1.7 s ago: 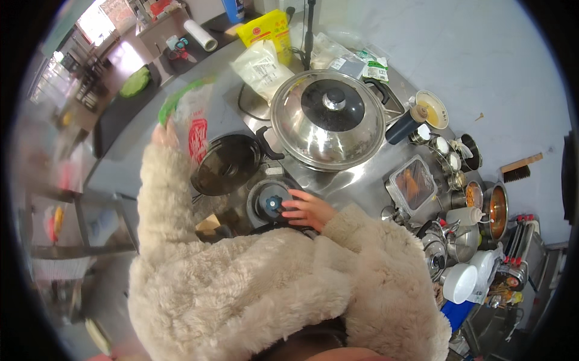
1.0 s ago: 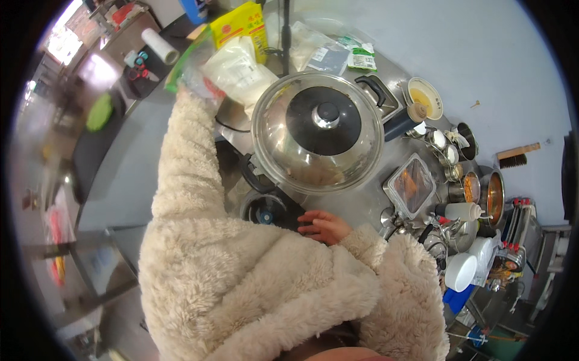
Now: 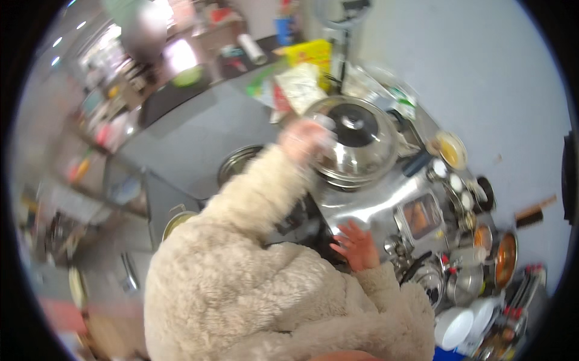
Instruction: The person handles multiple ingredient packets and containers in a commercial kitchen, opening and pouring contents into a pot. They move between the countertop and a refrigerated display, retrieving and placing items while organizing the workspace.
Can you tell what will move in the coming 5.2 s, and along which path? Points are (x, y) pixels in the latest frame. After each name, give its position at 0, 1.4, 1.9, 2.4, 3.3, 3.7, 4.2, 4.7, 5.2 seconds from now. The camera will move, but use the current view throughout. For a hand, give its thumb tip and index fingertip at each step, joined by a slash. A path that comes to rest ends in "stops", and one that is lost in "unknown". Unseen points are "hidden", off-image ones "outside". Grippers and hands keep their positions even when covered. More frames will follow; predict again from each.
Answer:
left hand: (302, 139)/(306, 129) (274, 59)/(272, 58) (295, 59)/(283, 48) (287, 92)/(277, 92) (290, 99)/(289, 100) (275, 84)/(276, 85) (351, 129)/(352, 131) (340, 164)/(342, 164) (272, 59)/(263, 57)
right hand: (368, 229)/(347, 220) (383, 226)/(386, 210) (383, 203)/(382, 195) (386, 202)/(385, 195) (387, 215)/(387, 208) (387, 225)/(387, 216) (397, 269)/(398, 259) (399, 297)/(399, 284) (383, 249)/(381, 238)

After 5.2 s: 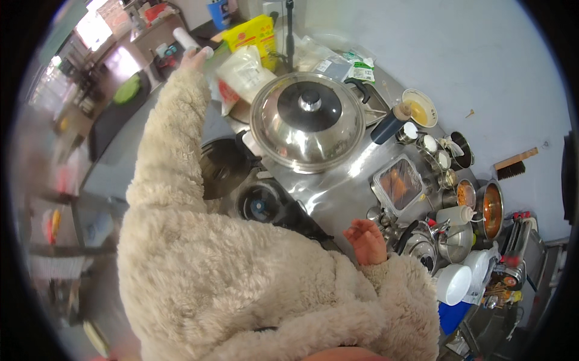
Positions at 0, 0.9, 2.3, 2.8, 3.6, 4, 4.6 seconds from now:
yellow seasoning packet: (252, 36) (258, 37) (260, 35) (267, 41) (262, 41) stops
left hand: (207, 50)/(198, 50) (247, 40)/(239, 33) (244, 33)/(241, 33) (251, 45)/(249, 36) (256, 32)/(245, 20) (249, 13)/(232, 3) (312, 41)/(304, 5)
right hand: (368, 235)/(364, 223) (369, 211)/(366, 202) (369, 209)/(367, 200) (371, 213)/(368, 203) (371, 217)/(370, 206) (367, 220)/(366, 210) (385, 260)/(385, 248)

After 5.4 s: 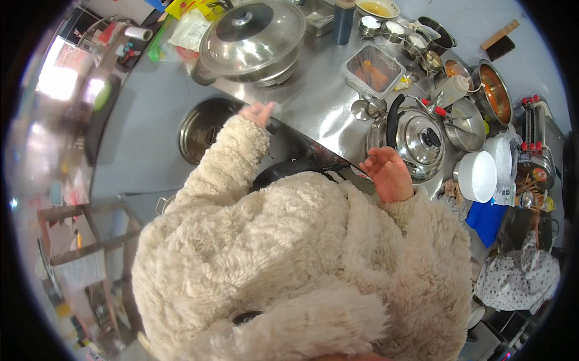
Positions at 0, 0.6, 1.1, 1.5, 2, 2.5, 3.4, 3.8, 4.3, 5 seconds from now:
left hand: (271, 108)/(267, 109) (284, 96)/(284, 80) (285, 95)/(287, 80) (289, 93)/(292, 79) (291, 92)/(296, 82) (282, 106)/(290, 96) (251, 14)/(250, 8) (296, 37)/(295, 23) (391, 134)/(380, 121) (392, 159)/(389, 148)
right hand: (390, 165)/(381, 150) (405, 194)/(401, 176) (404, 187)/(401, 170) (404, 187)/(401, 169) (407, 193)/(405, 175) (393, 168)/(389, 151) (360, 140)/(356, 129) (385, 179)/(385, 166) (402, 225)/(404, 212) (383, 247)/(387, 235)

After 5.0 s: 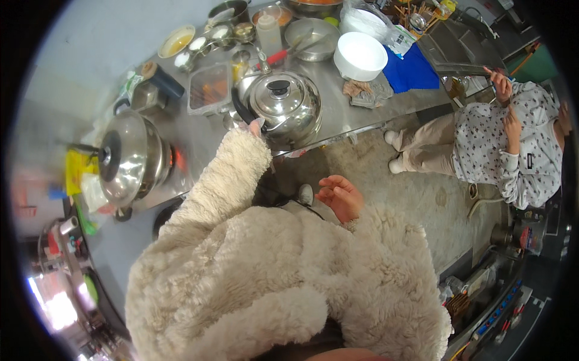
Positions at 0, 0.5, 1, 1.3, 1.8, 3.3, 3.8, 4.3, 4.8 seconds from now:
small steel jar lids: (232, 119) (232, 119) (232, 119) (232, 119) (234, 114) (181, 122) (181, 121) (184, 124) (186, 125)
left hand: (273, 129)/(267, 124) (236, 125)/(237, 131) (243, 167)/(236, 169) (253, 161)/(238, 152) (244, 125)/(236, 107) (190, 124)/(175, 124) (189, 121)/(185, 115) (193, 127)/(180, 118) (196, 128)/(184, 120)
right hand: (337, 190)/(330, 179) (343, 188)/(336, 178) (383, 162)/(372, 155) (367, 162)/(355, 156) (341, 149)/(331, 142) (325, 151)/(315, 145) stops

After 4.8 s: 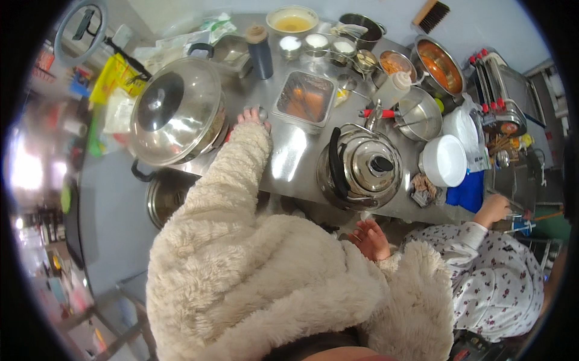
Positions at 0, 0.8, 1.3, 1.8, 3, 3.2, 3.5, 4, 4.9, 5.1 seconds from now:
small steel jar lids: (258, 115) (261, 120) (255, 108) (254, 100) hidden hidden hidden hidden hidden (263, 96)
small round steel lid: (346, 82) (346, 82) (346, 82) (346, 82) (346, 82) (346, 82) (350, 82) (355, 78) (347, 82) (362, 90)
left hand: (266, 124)/(257, 107) (269, 130)/(263, 112) (265, 118)/(260, 100) (263, 109)/(258, 91) (342, 76)/(339, 67) (357, 86)/(350, 74) (355, 89)/(349, 80) (353, 75)/(348, 72) (342, 86)/(343, 78) (358, 97)/(360, 90)
right hand: (371, 233)/(367, 222) (369, 241)/(366, 230) (373, 242)/(370, 231) (374, 237)/(370, 227) (408, 231)/(406, 221) (417, 228)/(414, 219) (405, 234)/(403, 225) (401, 232)/(397, 223) (402, 222)/(398, 212) (401, 228)/(396, 218)

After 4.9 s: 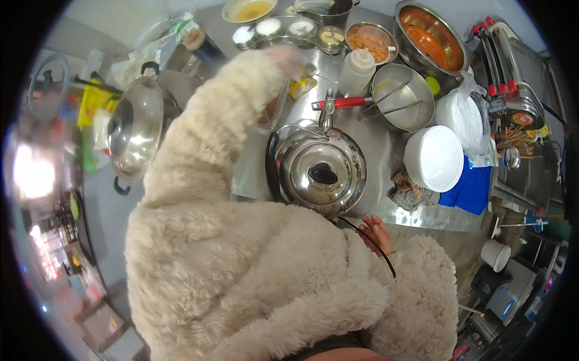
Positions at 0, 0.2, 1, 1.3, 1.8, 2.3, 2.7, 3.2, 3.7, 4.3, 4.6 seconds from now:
small round steel lid: (305, 69) (329, 74) (307, 25) (252, 25) (261, 24) (251, 21) (252, 26) (249, 27) hidden hidden hidden
left hand: (297, 75)/(300, 64) (324, 83)/(328, 74) (306, 40)/(305, 22) (258, 18)/(237, 4) (261, 16)/(250, 7) (256, 13)/(251, 8) (256, 20)/(255, 14) (252, 22)/(248, 16) (233, 22)/(221, 20) (265, 218)/(269, 213) (349, 263)/(351, 260)
right hand: (376, 228)/(373, 216) (375, 233)/(372, 222) (374, 230)/(371, 219) (373, 226)/(370, 214) (372, 225)/(370, 214) (374, 229)/(371, 218) (373, 229)/(370, 218) (371, 231)/(369, 219) (376, 227)/(374, 216) (376, 220)/(372, 209) (374, 243)/(371, 224)

